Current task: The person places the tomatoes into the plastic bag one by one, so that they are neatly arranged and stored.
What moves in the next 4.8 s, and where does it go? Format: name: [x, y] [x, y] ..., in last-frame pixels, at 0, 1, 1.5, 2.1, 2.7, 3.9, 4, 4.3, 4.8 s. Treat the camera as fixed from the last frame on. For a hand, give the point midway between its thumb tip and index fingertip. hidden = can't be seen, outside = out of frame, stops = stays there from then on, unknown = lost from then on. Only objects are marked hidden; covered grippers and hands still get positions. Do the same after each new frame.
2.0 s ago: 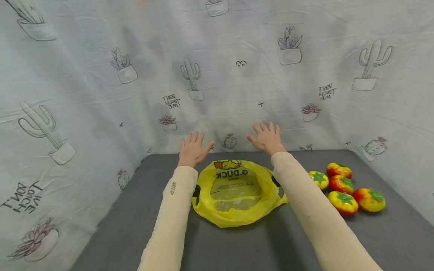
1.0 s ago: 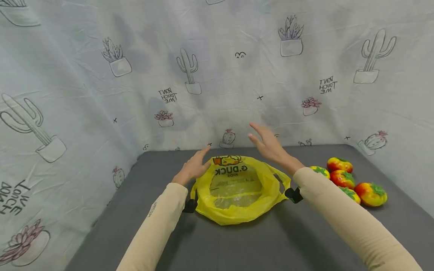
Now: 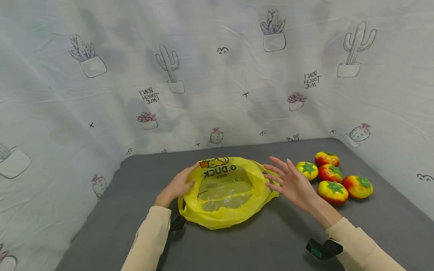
red and yellow tomato: [358, 187] [358, 187] [358, 187] [358, 187] [358, 187] [357, 186] [358, 185] [361, 176] [340, 160]
right hand: [277, 159] [339, 163] [383, 166] [396, 178] [374, 176] [366, 179] [367, 177] [367, 169] [344, 153]

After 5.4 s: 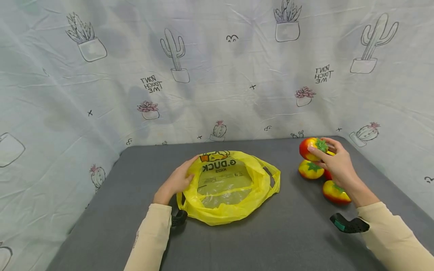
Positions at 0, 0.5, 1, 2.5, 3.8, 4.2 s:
red and yellow tomato: [313, 149] [282, 147] [254, 153] [213, 175] stops
left hand: [194, 165] [196, 166] [198, 166] stops
right hand: [316, 142] [283, 140] [252, 147] [209, 170] [233, 157] [259, 147]

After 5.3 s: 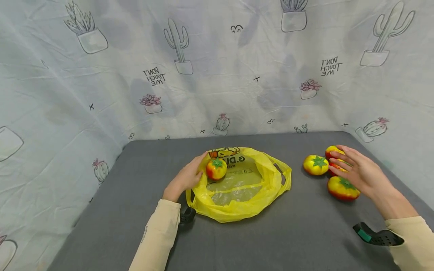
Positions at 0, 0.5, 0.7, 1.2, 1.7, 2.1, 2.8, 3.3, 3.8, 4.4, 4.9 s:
mostly yellow tomato: [344, 188] [344, 188] [344, 188] [344, 188] [341, 188] [339, 187] [342, 183] [335, 178] [317, 168] [294, 166] [280, 165]
right hand: [343, 148] [369, 160] unknown

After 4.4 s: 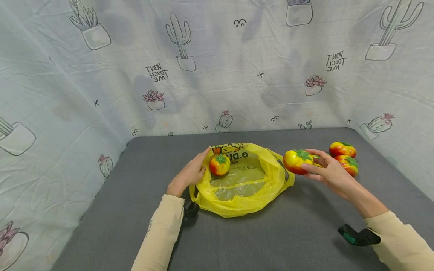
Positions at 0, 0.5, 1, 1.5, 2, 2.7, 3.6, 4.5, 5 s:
mostly yellow tomato: [298, 162] [284, 161] [270, 160] [252, 167] [236, 172] [224, 182] [221, 188] stops
right hand: [303, 158] [288, 158] [275, 157] [255, 164] [237, 168] [224, 179] [219, 185] [245, 155] [266, 146]

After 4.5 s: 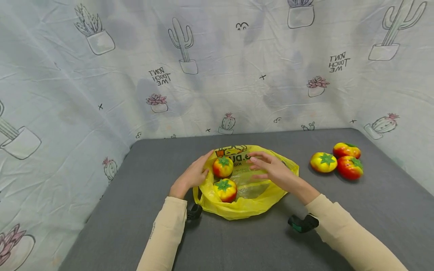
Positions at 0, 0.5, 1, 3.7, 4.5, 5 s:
right hand: [248, 157] [270, 148] [295, 144] unknown

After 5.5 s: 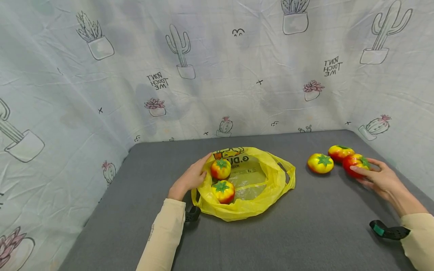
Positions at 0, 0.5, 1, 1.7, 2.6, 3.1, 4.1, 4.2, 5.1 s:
mostly red tomato: [357, 166] [362, 162] [354, 156] [336, 152] [309, 150] [297, 149] [274, 149] [272, 149] [252, 156]
right hand: [362, 161] [368, 157] [361, 152] [339, 148] [312, 147] [300, 145] [277, 146] [275, 146] [252, 155]

